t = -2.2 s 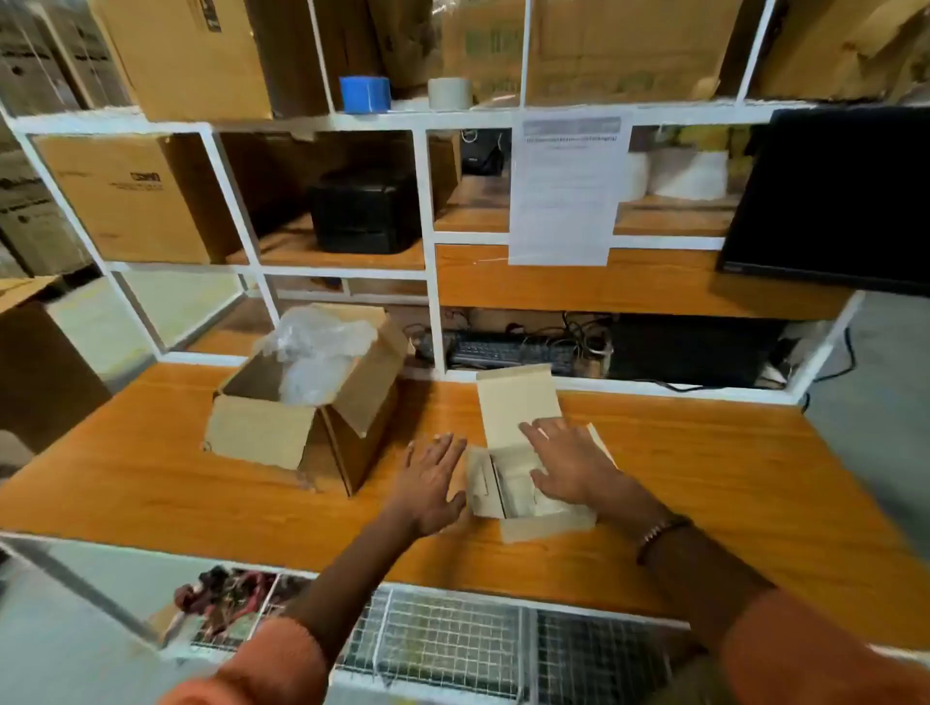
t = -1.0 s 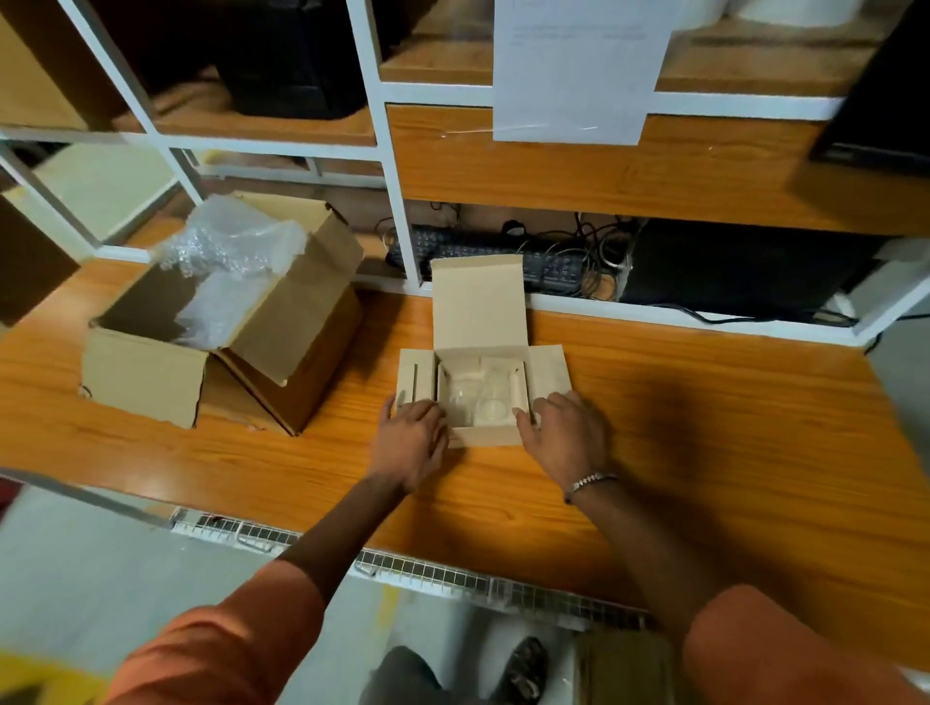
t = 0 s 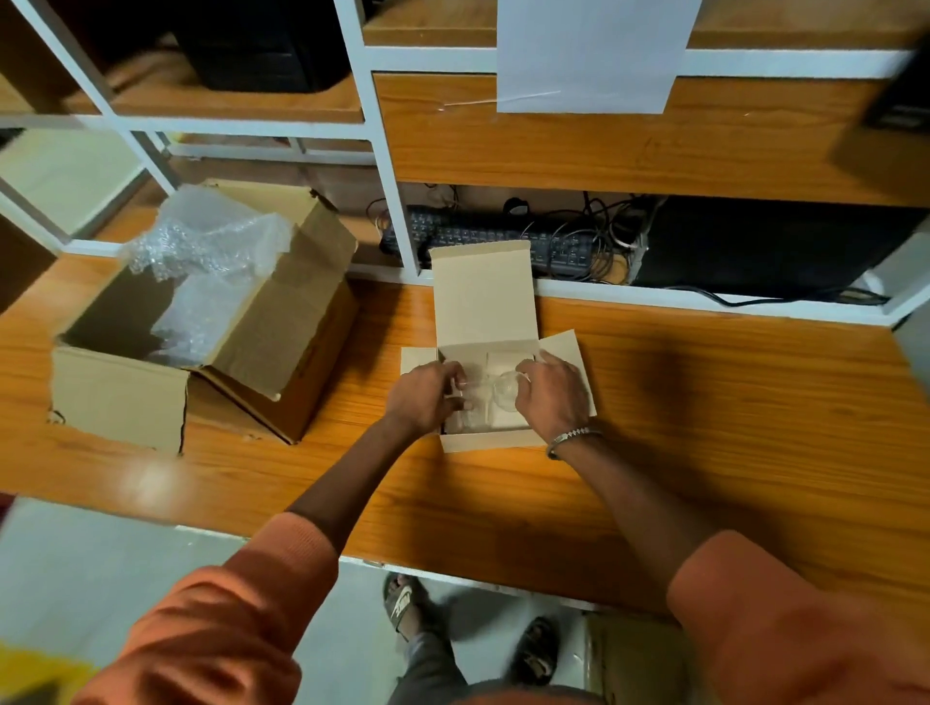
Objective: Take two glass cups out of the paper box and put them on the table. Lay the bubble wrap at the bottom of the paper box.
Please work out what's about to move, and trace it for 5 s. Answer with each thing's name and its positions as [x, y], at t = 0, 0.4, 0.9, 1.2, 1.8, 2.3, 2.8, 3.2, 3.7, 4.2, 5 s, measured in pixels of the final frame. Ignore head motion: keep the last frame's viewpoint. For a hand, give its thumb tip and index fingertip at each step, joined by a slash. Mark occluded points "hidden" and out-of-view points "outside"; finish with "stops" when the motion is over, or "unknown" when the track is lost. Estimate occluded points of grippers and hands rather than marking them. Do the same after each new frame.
clear glass cup: [468, 395] [514, 396] [598, 459] stops
clear glass cup: [507, 390] [573, 363] [661, 431] [653, 440] [645, 437] stops
bubble wrap sheet: [225, 237] [225, 237] [225, 237] [225, 237] [225, 237] [225, 237] [225, 237] [236, 202] [399, 217] [493, 322] [497, 348]
left hand: [471, 399]/[459, 385] [506, 417]/[502, 402] [590, 479]/[580, 467] [584, 475]/[582, 459] [496, 396]/[495, 361] [247, 325]/[228, 285] [173, 275]/[141, 236] [237, 218]/[176, 161] [353, 136]/[355, 162] [487, 240]/[465, 270] [453, 344]/[440, 324]
right hand: [527, 380]/[519, 370] [595, 347]/[592, 341] [670, 419]/[670, 446] [662, 440]/[660, 453] [558, 359]/[552, 366] [287, 311]/[288, 319] [276, 243]/[267, 200] [247, 146]/[258, 153] [482, 167]/[497, 199] [569, 209]/[584, 253] [548, 290]/[562, 318]

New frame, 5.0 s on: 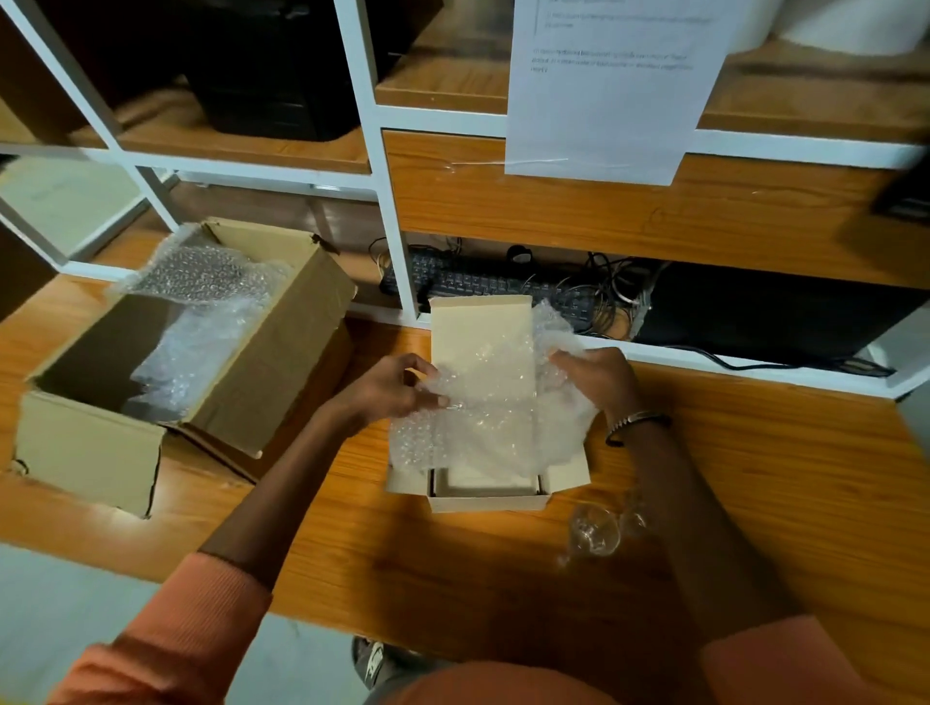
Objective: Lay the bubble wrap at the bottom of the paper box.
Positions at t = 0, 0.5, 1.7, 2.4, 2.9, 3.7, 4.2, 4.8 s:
bubble wrap sheet: [494, 407] [487, 426] [485, 448] [478, 444] [484, 446] [491, 449] [488, 447] [483, 454]
left hand: [448, 403]/[436, 380] [431, 401]/[423, 367] [475, 464]/[475, 434] [465, 466]/[460, 417] [431, 399]/[412, 384] [460, 476]/[464, 441] [472, 473]/[462, 452] [468, 464]/[464, 423]
right hand: [549, 351]/[562, 379] [529, 408]/[554, 408] [509, 464]/[496, 440] [493, 476]/[485, 431] [539, 436]/[525, 403] [528, 472]/[498, 450] [505, 465]/[505, 465] [485, 461]/[496, 412]

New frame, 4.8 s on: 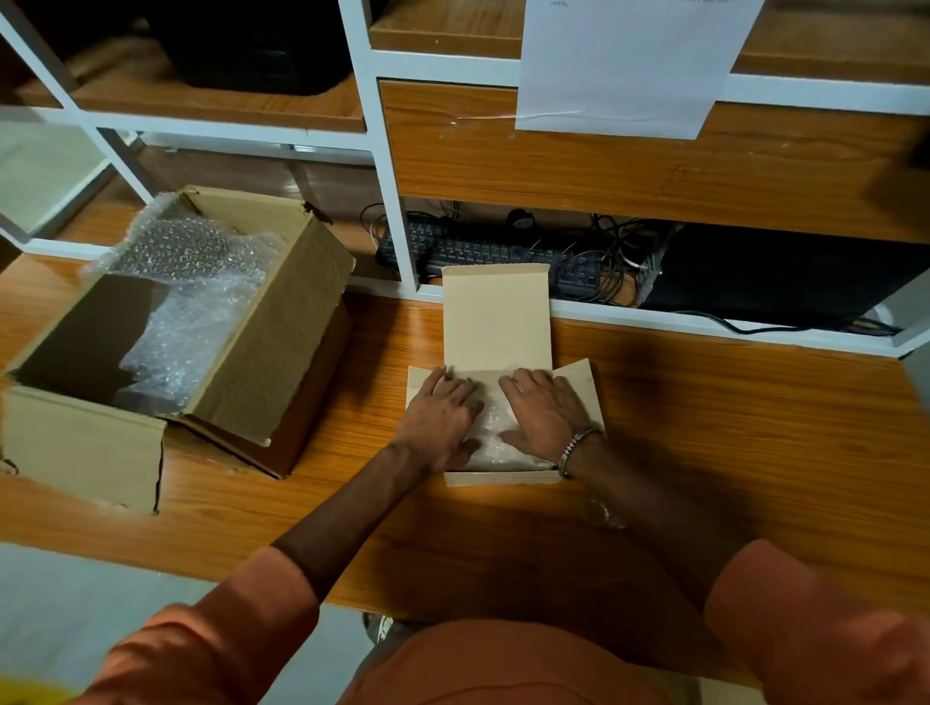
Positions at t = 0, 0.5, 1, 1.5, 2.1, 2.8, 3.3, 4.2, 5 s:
bubble wrap sheet: [186, 246] [186, 246] [186, 246] [177, 252] [204, 244] [463, 260] [491, 311] [505, 408] [506, 415]
left hand: [481, 441]/[475, 398] [491, 415]/[476, 392] [192, 268]/[181, 255] [83, 333]/[66, 285] [132, 206]/[131, 196] [387, 186]/[394, 170] [431, 252]/[428, 252] [394, 370]/[382, 361] [482, 452]/[480, 416]
right hand: [498, 437]/[507, 387] [487, 410]/[498, 393] [282, 279]/[299, 277] [143, 311]/[155, 303] [134, 262]/[170, 218] [490, 219]/[508, 213] [559, 273]/[565, 264] [600, 353]/[573, 333] [539, 437]/[508, 400]

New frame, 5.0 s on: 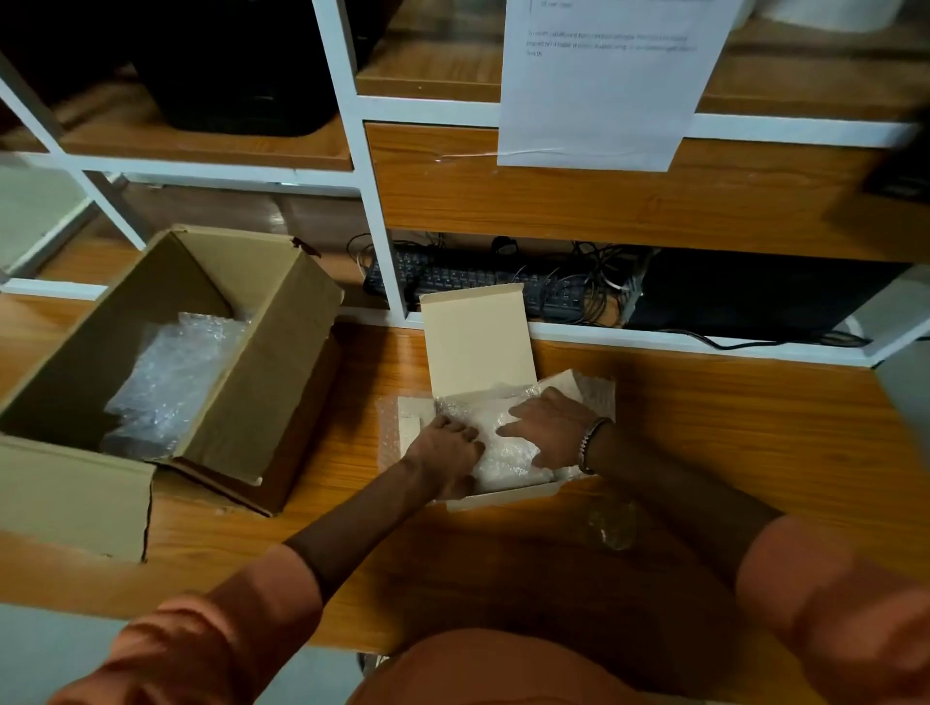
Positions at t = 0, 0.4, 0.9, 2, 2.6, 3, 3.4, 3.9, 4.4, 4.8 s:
bubble wrap sheet: [174, 378] [174, 378] [174, 378] [174, 378] [174, 378] [174, 378] [171, 383] [222, 262] [389, 316] [401, 354]
left hand: [477, 478]/[473, 441] [474, 466]/[475, 424] [472, 480]/[468, 429] [477, 473]/[451, 432] [372, 361]/[361, 324] [122, 351]/[108, 336] [113, 390]/[130, 339] [192, 236]/[186, 213] [384, 245]/[379, 259] [438, 282]/[417, 294]
right hand: [532, 461]/[500, 425] [524, 457]/[496, 428] [531, 450]/[493, 422] [511, 475]/[505, 431] [411, 345]/[407, 332] [214, 320]/[215, 309] [197, 375]/[173, 341] [254, 301]/[258, 221] [397, 294]/[429, 186] [429, 288]/[441, 286]

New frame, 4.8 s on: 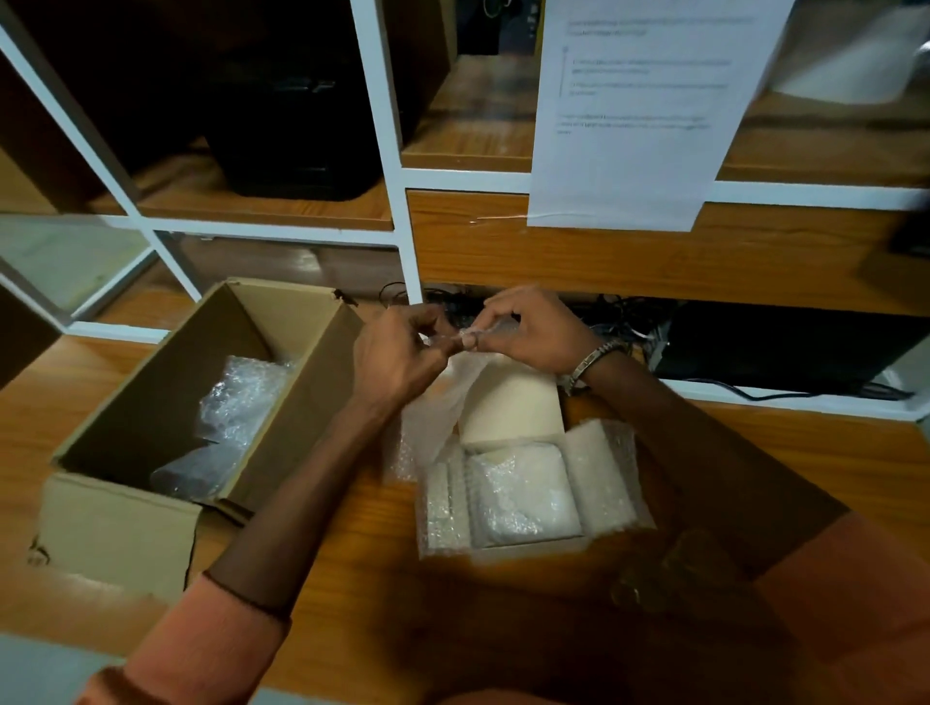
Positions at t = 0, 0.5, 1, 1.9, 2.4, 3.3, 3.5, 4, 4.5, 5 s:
bubble wrap sheet: [436, 403] [484, 394] [524, 425] [517, 471] [515, 480] [518, 488] [521, 489] [521, 492] [518, 490] [510, 494]
left hand: [472, 334]/[452, 345] [494, 407]/[493, 409] [446, 436]/[445, 442] [457, 464]/[443, 441] [474, 483]/[481, 445] [492, 484]/[496, 454] [486, 508]/[485, 467] [500, 526]/[495, 462] [492, 505]/[490, 474] [488, 516]/[481, 478]
right hand: [464, 340]/[474, 338] [529, 356]/[554, 359] [633, 395]/[640, 406] [633, 450]/[637, 459] [548, 472]/[543, 452] [562, 509]/[536, 477] [567, 514]/[530, 473] [556, 526]/[523, 478] [525, 505]/[520, 477] [537, 501]/[525, 480]

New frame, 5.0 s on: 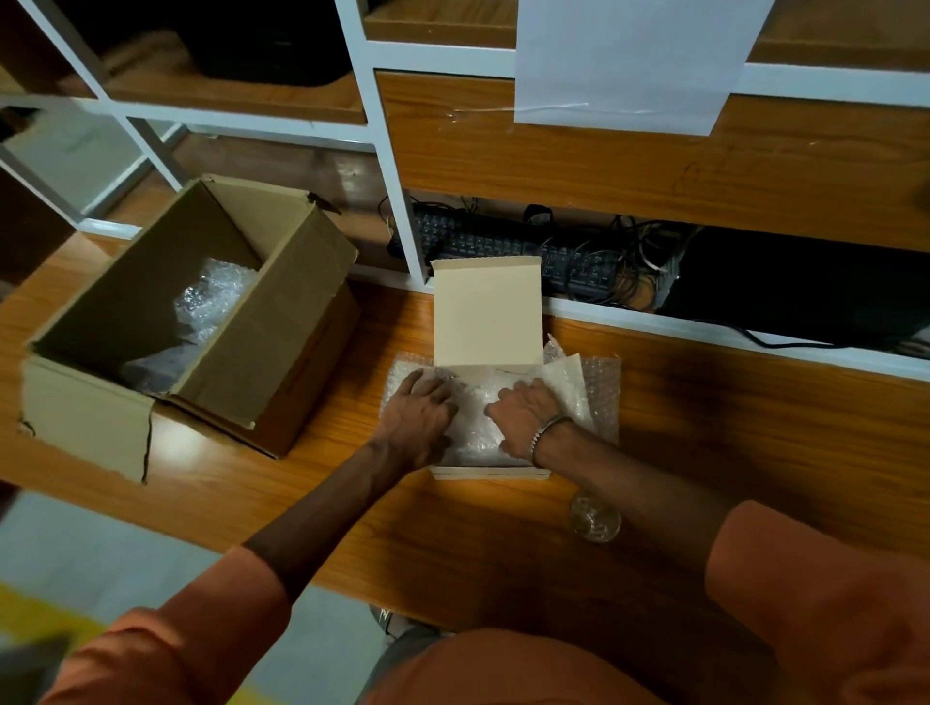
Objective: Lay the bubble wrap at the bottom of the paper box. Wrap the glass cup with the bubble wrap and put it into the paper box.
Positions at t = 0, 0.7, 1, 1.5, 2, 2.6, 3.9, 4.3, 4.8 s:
clear glass cup: [594, 517] [594, 517] [594, 517] [594, 517] [594, 517] [594, 517] [564, 526] [510, 480] [355, 450]
left hand: [454, 438]/[453, 401] [434, 437]/[443, 414] [428, 429]/[427, 398] [442, 441]/[435, 411] [442, 439]/[438, 407] [419, 406]/[422, 373] [566, 550]/[560, 490] [513, 475]/[523, 470] [367, 442]/[366, 406]
right hand: [505, 429]/[497, 408] [500, 428]/[480, 411] [480, 433]/[466, 416] [501, 438]/[488, 418] [496, 441]/[483, 410] [456, 403]/[460, 378] [580, 539]/[581, 531] [516, 428]/[514, 444] [358, 402]/[360, 426]

